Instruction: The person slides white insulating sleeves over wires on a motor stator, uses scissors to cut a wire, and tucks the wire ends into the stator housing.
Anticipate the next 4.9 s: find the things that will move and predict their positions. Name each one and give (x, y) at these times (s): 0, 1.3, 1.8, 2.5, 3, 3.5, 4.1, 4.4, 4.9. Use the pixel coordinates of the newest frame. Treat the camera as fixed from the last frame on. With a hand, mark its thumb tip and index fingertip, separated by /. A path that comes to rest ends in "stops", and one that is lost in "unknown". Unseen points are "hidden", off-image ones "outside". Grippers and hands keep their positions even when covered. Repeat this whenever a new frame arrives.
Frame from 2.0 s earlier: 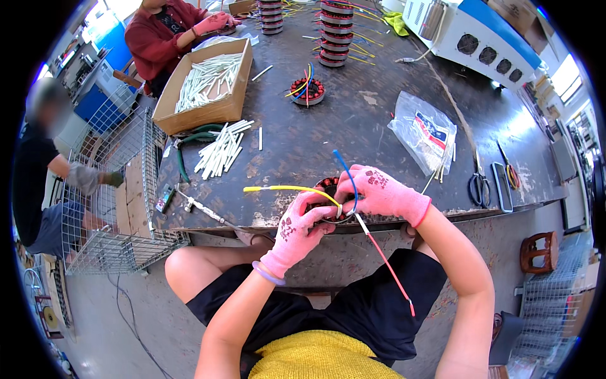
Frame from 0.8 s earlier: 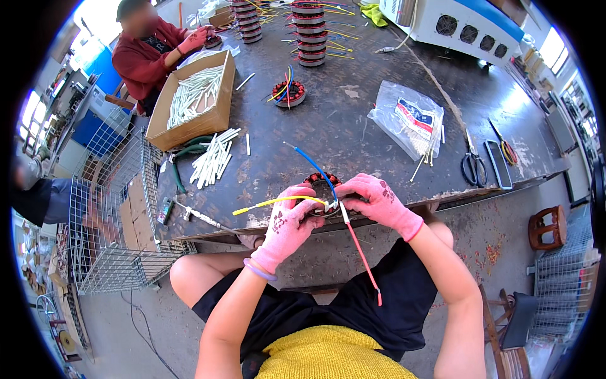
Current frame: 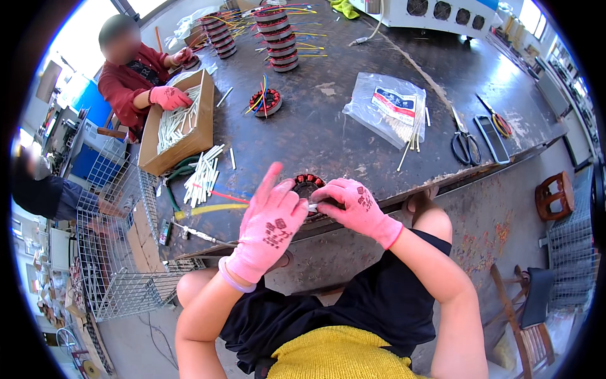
left hand: (295, 216)/(301, 203) (303, 172)/(308, 177) (305, 181)/(317, 179) (256, 201)/(259, 197) (311, 181)/(311, 185) (308, 184)/(315, 183) (305, 223)/(301, 202) (311, 218)/(310, 197) (312, 220)/(312, 205)
right hand: (321, 209)/(317, 198) (322, 204)/(315, 189) (316, 206)/(320, 198) (295, 219)/(297, 202) (316, 201)/(322, 196) (318, 204)/(323, 200) (326, 199)/(321, 188) (327, 201)/(321, 192) (328, 201)/(325, 190)

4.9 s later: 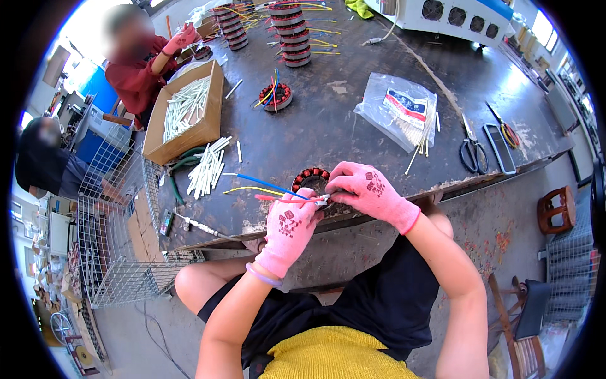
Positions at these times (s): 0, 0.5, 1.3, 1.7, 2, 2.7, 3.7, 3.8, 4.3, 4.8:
white zip tie: (412, 161) (412, 161) (412, 161) (412, 161) (412, 161) (410, 173) (334, 232) (331, 227) (323, 205) (323, 210)
left hand: (317, 217)/(318, 203) (317, 220)/(315, 204) (300, 206)/(306, 199) (309, 212)/(312, 192) (309, 208)/(311, 195) (312, 209)/(314, 197) (311, 209)/(314, 197) (311, 208)/(313, 197) (308, 207)/(316, 193) (307, 210)/(319, 196)
right hand: (334, 199)/(332, 188) (330, 204)/(326, 193) (327, 211)/(321, 197) (325, 213)/(321, 201) (344, 198)/(342, 185) (406, 204)/(404, 190) (343, 267)/(345, 259) (336, 256)/(339, 247) (321, 233)/(320, 224) (323, 222)/(318, 232)

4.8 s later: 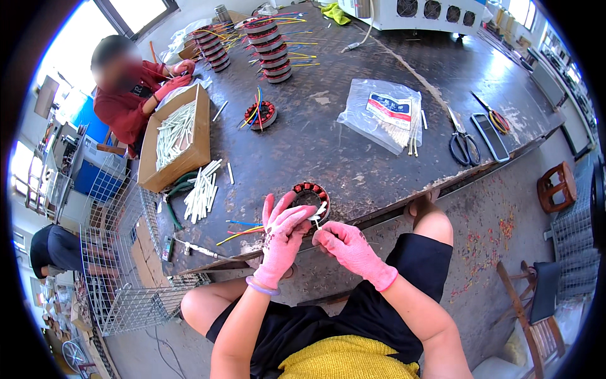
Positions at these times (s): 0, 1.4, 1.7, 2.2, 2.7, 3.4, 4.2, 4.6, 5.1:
white zip tie: (316, 224) (314, 218) (318, 223) (329, 213) (314, 219) (330, 223) stops
white zip tie: hidden hidden hidden hidden hidden (415, 144) (410, 161) (410, 160) (412, 168)
left hand: (302, 224)/(313, 210) (309, 221)/(315, 207) (315, 217)/(315, 206) (313, 216)/(317, 203) (313, 222)/(316, 211) (305, 223)/(312, 211) stops
right hand: (318, 235)/(315, 245) (317, 220)/(320, 225) (322, 212)/(319, 205) (330, 216)/(324, 201) (323, 212)/(320, 210) (423, 160)/(420, 154) (415, 188)/(413, 173) (411, 201)/(410, 179) (414, 201)/(411, 189)

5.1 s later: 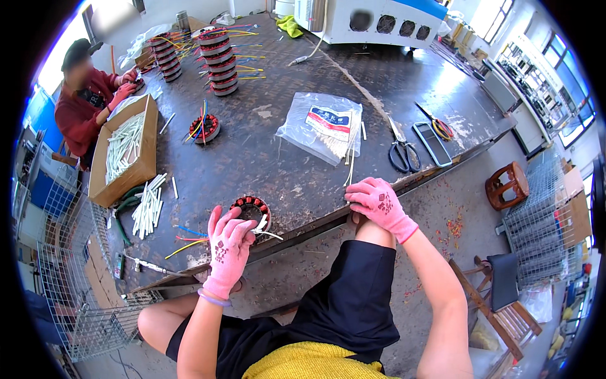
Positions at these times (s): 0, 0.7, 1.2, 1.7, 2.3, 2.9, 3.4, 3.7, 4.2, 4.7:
motor stator with red coils and colored wires: (249, 216) (257, 218) (257, 218) (257, 218) (257, 219) (257, 218) (257, 218) (256, 217) (256, 218) (261, 220)
white zip tie: (270, 234) (295, 223) (295, 223) (294, 224) (295, 224) (295, 224) (296, 223) (296, 222) (291, 221) (287, 220)
white zip tie: (350, 178) (278, 268) (281, 264) (276, 267) (260, 229) (266, 240) (266, 239) (270, 238) (264, 232) (259, 206)
left hand: (248, 234)/(253, 223) (257, 239)/(260, 229) (250, 236)/(256, 227) (248, 236)/(256, 227) (252, 237)/(255, 225) (258, 242)/(266, 226) (258, 241)/(265, 226) (259, 239)/(264, 227) (264, 233)/(263, 225) (262, 237)/(263, 220)
right hand: (353, 209)/(349, 198) (297, 304)/(299, 303) (295, 303)/(296, 300) (286, 305)/(288, 299) (269, 256)/(264, 246) (267, 250)/(263, 252) (268, 247)/(264, 251) (266, 235)/(265, 244) (269, 227)/(268, 221) (273, 237)/(269, 236)

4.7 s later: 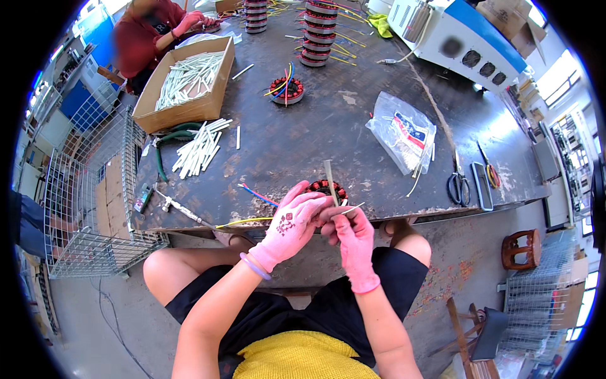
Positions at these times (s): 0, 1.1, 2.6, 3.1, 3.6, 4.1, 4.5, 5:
white zip tie: (351, 208) (321, 219) (315, 231) stops
white zip tie: (331, 186) (295, 227) (288, 227) (281, 237) (283, 246) (283, 246) (282, 238) (297, 237)
white zip tie: (415, 183) (416, 190) (328, 230) (327, 233) (329, 223) (327, 223) (328, 216) (326, 198)
left hand: (319, 217)/(330, 201) (300, 225)/(316, 209) (308, 230)/(312, 208) (309, 230)/(320, 208) (310, 229)/(326, 213) (313, 229)/(326, 212) (314, 227)/(325, 211) (322, 221)/(323, 211)
right hand: (334, 221)/(330, 219) (405, 219)/(405, 208) (330, 264)/(335, 255) (327, 234)/(318, 228) (333, 230)/(322, 231) (330, 229)/(321, 232) (323, 218)/(321, 224) (340, 204)/(339, 202)

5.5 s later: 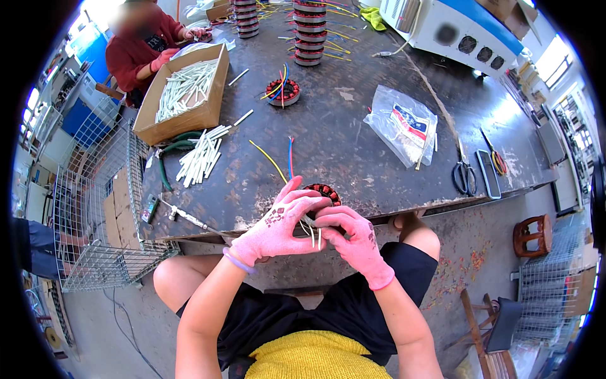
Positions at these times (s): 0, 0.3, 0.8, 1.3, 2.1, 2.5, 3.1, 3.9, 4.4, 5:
motor stator with red coils and colored wires: (319, 205) (319, 200) (323, 198) (305, 204) stops
white zip tie: (311, 235) (324, 242) (337, 237) (269, 226) (252, 216) (252, 217) (233, 206) hidden hidden hidden
white zip tie: (305, 228) (316, 249) (323, 248) (258, 224) (254, 205) (254, 205) (255, 206) (237, 198) (230, 192) (236, 191)
white zip tie: (319, 238) (327, 205) (328, 179) (274, 228) (259, 182) (259, 182) (259, 182) (259, 182) (256, 179) (253, 183)
large black-handled scissors: (462, 169) (462, 169) (462, 169) (458, 167) (323, 264) (317, 257) (309, 266) (292, 263) (286, 247) (282, 239)
left hand: (322, 242)/(329, 199) (320, 233)/(323, 209) (326, 230)/(322, 212) (282, 226)/(298, 202) (254, 215)/(266, 215) (257, 217)/(269, 219) (261, 200)/(264, 195) (255, 186)/(263, 191) (255, 180)/(254, 181) (256, 177)/(265, 183)
right hand: (326, 228)/(322, 216) (329, 220)/(325, 218) (330, 189)/(326, 189) (454, 177)/(465, 178) (331, 276)/(322, 298) (320, 265)/(313, 289) (311, 273)/(301, 293) (302, 266)/(280, 288) (294, 246)/(268, 273) (294, 230)/(261, 261)

